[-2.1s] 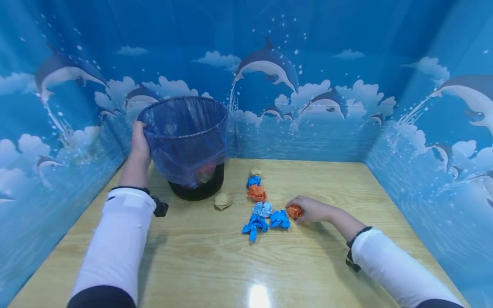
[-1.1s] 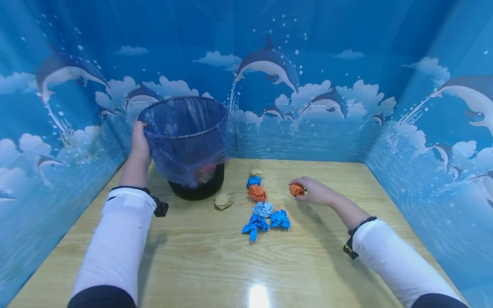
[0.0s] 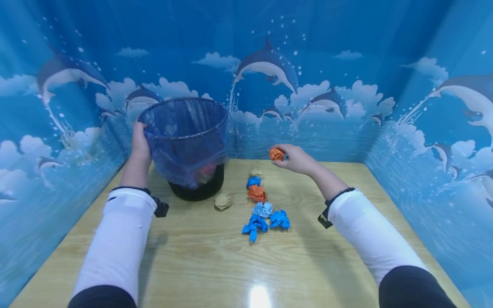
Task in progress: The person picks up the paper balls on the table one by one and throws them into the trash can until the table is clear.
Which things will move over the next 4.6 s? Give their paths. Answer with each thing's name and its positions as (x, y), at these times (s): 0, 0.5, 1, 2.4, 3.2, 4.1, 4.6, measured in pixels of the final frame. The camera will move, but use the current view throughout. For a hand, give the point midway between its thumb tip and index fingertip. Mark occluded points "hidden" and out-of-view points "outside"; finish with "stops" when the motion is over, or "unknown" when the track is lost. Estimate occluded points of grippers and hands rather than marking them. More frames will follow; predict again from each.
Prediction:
orange crumpled paper ball: (277, 155) (261, 137) (243, 116) (203, 106) (205, 174) stops
right hand: (271, 156) (254, 138) (235, 117) (196, 105) (205, 102) (237, 117) (255, 131)

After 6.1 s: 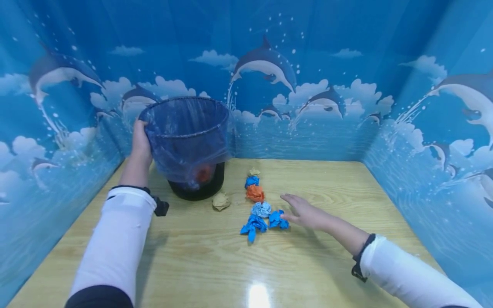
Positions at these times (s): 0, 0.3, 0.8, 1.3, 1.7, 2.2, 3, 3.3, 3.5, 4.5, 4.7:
blue crumpled paper ball: (278, 220) (278, 220) (278, 220) (278, 222) (277, 222) (277, 223) (279, 220) (280, 218) (280, 217) (278, 190) (276, 182)
right hand: (280, 205) (278, 211) (275, 219) (272, 222) (270, 222) (272, 223) (273, 220) (274, 218) (274, 216) (273, 188) (271, 180)

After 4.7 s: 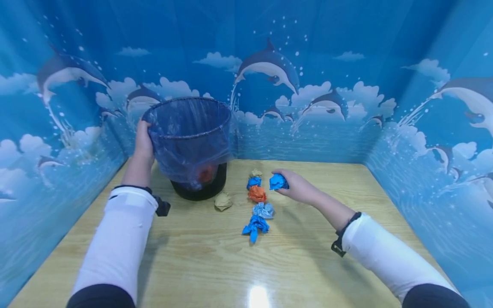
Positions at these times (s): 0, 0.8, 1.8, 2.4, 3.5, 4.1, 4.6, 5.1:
blue crumpled paper ball: (278, 182) (259, 141) (224, 105) (210, 102) hidden hidden hidden hidden
right hand: (273, 181) (254, 139) (219, 104) (205, 100) (201, 101) (212, 96) (230, 99) (251, 123)

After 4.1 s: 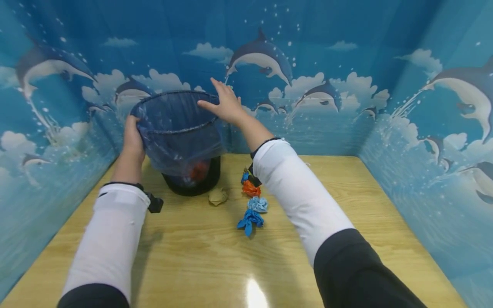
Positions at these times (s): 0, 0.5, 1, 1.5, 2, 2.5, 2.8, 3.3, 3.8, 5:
right hand: (204, 89) (222, 92) (244, 117) (249, 147) (242, 180) (239, 210) (237, 221) (237, 227) (239, 234) (235, 231)

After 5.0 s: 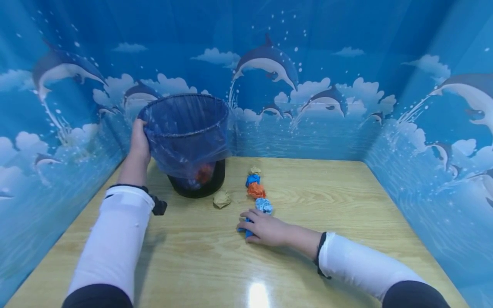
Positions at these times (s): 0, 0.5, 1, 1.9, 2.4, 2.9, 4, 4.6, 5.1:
blue crumpled paper with pointed ends: (249, 228) (247, 227) (248, 227) (251, 208) (252, 179) (253, 151) (217, 100) (201, 94) (199, 127)
right hand: (240, 234) (241, 236) (242, 237) (242, 217) (242, 186) (242, 156) (206, 99) (190, 93) (187, 95)

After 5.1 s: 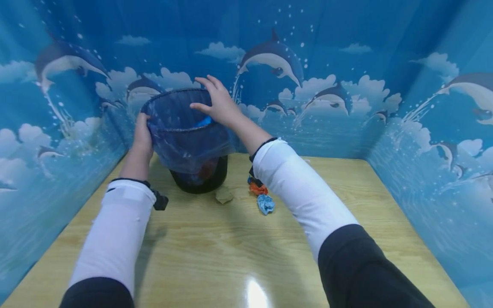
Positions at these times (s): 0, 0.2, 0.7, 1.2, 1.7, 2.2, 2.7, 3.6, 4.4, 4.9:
right hand: (192, 90) (196, 90) (205, 91) (220, 97) unknown

